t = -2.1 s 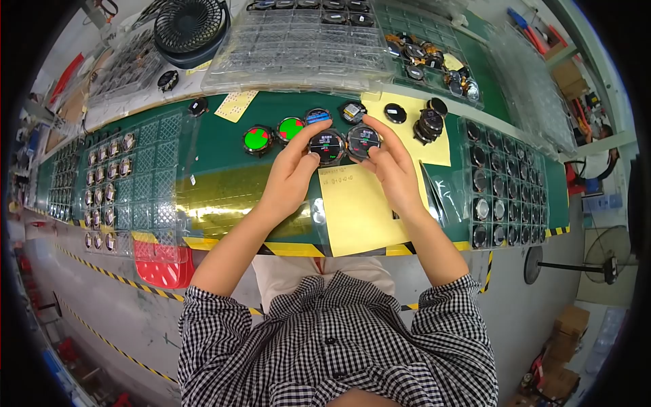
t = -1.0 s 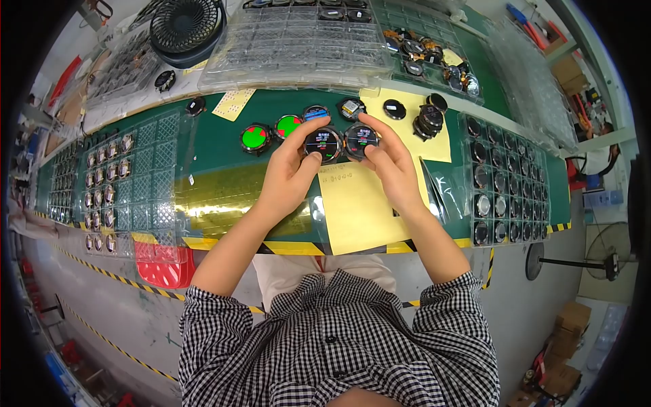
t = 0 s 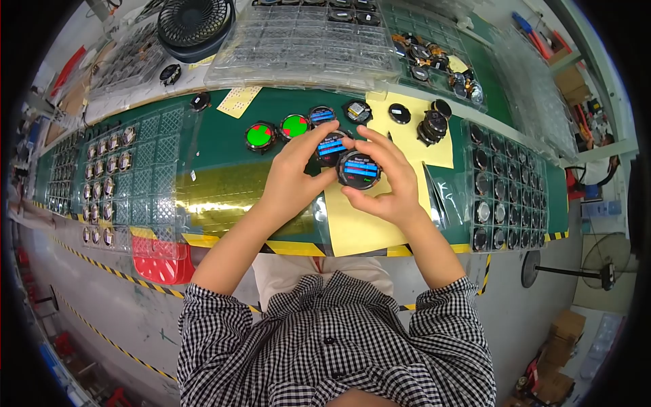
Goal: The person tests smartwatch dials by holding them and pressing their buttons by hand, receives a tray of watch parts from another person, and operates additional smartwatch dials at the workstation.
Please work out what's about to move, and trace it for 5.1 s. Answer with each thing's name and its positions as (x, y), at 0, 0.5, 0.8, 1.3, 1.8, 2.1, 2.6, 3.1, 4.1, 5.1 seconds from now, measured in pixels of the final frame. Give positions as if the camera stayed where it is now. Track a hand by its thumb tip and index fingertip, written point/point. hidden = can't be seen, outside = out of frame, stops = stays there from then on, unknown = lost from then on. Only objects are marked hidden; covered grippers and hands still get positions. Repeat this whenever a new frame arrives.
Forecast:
round black smartwatch dial: (332, 149) (353, 179) (323, 138) (326, 147) (326, 147) (322, 142) (323, 138) (322, 135) (325, 147) (337, 160)
round black smartwatch dial: (359, 170) (367, 151) (365, 144) (365, 146) (365, 145) (370, 142) (373, 139) (374, 139) (369, 140) (374, 137)
left hand: (339, 170)/(334, 123) (357, 201)/(364, 153) (339, 161)/(327, 115) (323, 147)/(334, 123) (319, 150)/(334, 123) (320, 144)/(331, 121) (332, 154)/(331, 117) (336, 153)/(327, 112) (336, 168)/(326, 123) (344, 185)/(340, 133)
right hand: (348, 185)/(360, 140) (357, 169)/(368, 126) (356, 158)/(363, 122) (383, 137)/(363, 123) (380, 146)/(363, 122) (383, 144)/(368, 118) (383, 143)/(372, 116) (372, 148)/(374, 117) (358, 155)/(367, 118) (363, 152)/(369, 118)

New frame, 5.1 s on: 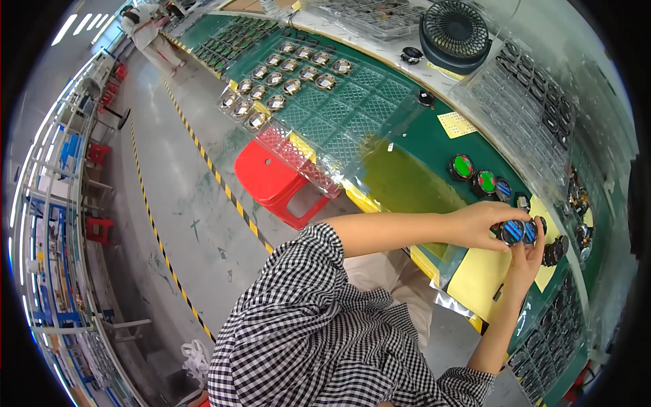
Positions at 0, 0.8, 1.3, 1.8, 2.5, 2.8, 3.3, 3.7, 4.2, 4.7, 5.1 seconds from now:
round black smartwatch dial: (512, 231) (507, 255) (507, 255) (503, 275) (498, 289) (498, 287) (497, 287) (496, 286) (497, 286) (494, 284) (500, 277)
left hand: (503, 249)/(525, 216) (493, 275)/(526, 249) (492, 275)/(525, 248) (491, 288)/(523, 272) (483, 299)/(513, 292) (484, 298)/(513, 290) (483, 298)/(512, 290) (483, 298)/(511, 289) (483, 297)/(513, 289) (480, 295)/(511, 285) (485, 289)/(517, 275)

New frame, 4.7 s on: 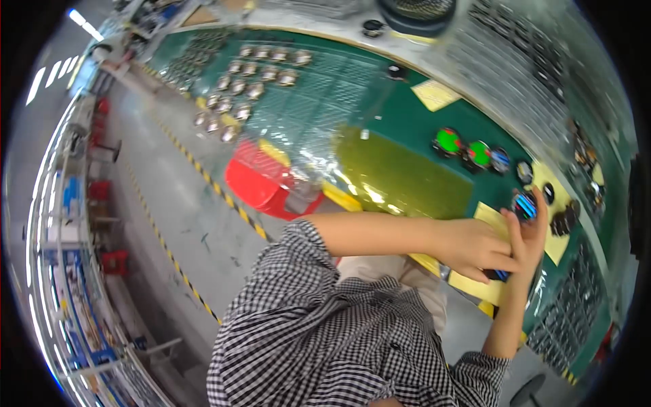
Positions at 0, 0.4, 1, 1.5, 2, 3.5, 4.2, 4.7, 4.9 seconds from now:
round black smartwatch dial: (497, 271) (503, 263) (506, 174) (510, 185) (508, 192) (510, 201) (514, 229) (512, 195) (511, 201)
round black smartwatch dial: (525, 207) (528, 205) (551, 206) (546, 210) (540, 209) (531, 232) (539, 215) (539, 215) (534, 233)
left hand: (483, 284)/(516, 271) (488, 278)/(522, 260) (509, 200)/(515, 154) (508, 211)/(521, 165) (509, 216)/(522, 170) (502, 217)/(524, 182) (509, 246)/(534, 218) (508, 224)/(525, 179) (503, 218)/(526, 184)
right hand: (511, 213)/(532, 187) (515, 213)/(536, 186) (538, 213)/(558, 187) (533, 217)/(554, 192) (526, 215)/(549, 191) (512, 235)/(541, 219) (520, 225)/(550, 200) (520, 225)/(549, 199) (513, 237)/(545, 215)

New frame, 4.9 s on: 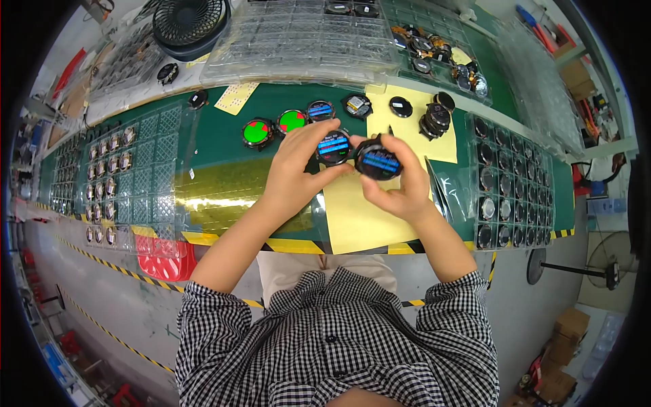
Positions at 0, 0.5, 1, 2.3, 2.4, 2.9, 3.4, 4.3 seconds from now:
round black smartwatch dial: (378, 160) (365, 168) (367, 166) (364, 144) (358, 147) (369, 140) (363, 145) (364, 146)
left hand: (339, 167)/(336, 121) (333, 164)/(333, 118) (331, 165)/(333, 119) (310, 126)/(334, 137) (313, 127)/(334, 130) (335, 148)/(339, 128) (321, 139)/(336, 128) (316, 134)/(332, 123)
right hand: (359, 178)/(376, 135) (351, 186)/(361, 146) (353, 181)/(364, 142) (377, 137)/(354, 139) (375, 136)/(355, 132) (365, 145)/(362, 125) (375, 140)/(360, 125) (375, 143)/(360, 124)

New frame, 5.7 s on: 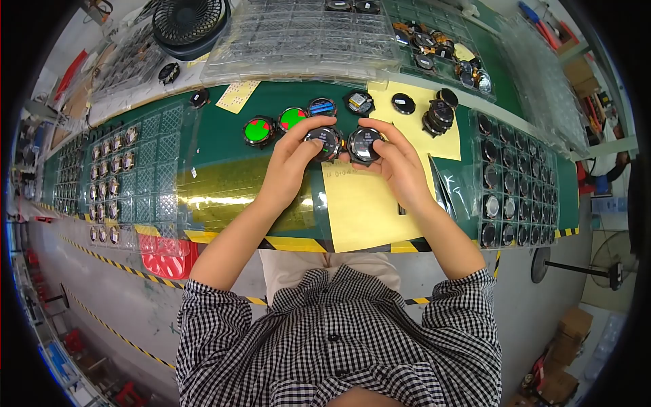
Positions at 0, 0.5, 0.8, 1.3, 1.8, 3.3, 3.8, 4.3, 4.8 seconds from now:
round black smartwatch dial: (365, 144) (368, 146) (367, 145) (367, 146) (367, 146) (376, 140) (375, 140) (377, 138) (380, 136)
left hand: (318, 143)/(333, 122) (317, 137)/(332, 123) (318, 138)/(333, 121) (315, 137)/(329, 119) (313, 136)/(330, 119) (321, 131)/(324, 113) (312, 139)/(326, 116) (323, 132)/(322, 105) (308, 135)/(319, 110)
right hand: (377, 143)/(360, 122) (379, 136)/(361, 123) (384, 135)/(362, 122) (384, 134)/(361, 122) (384, 134)/(361, 122) (377, 140)/(375, 115) (376, 140)/(374, 114) (378, 138)/(375, 122) (382, 135)/(378, 116)

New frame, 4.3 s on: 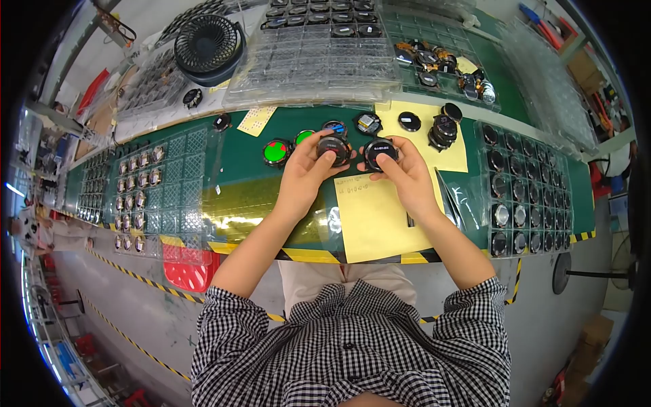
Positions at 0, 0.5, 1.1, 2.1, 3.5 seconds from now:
left hand: (332, 151)/(331, 127) (319, 155)/(328, 132) (321, 155)/(331, 132) (321, 153)/(331, 132) (320, 159)/(330, 135)

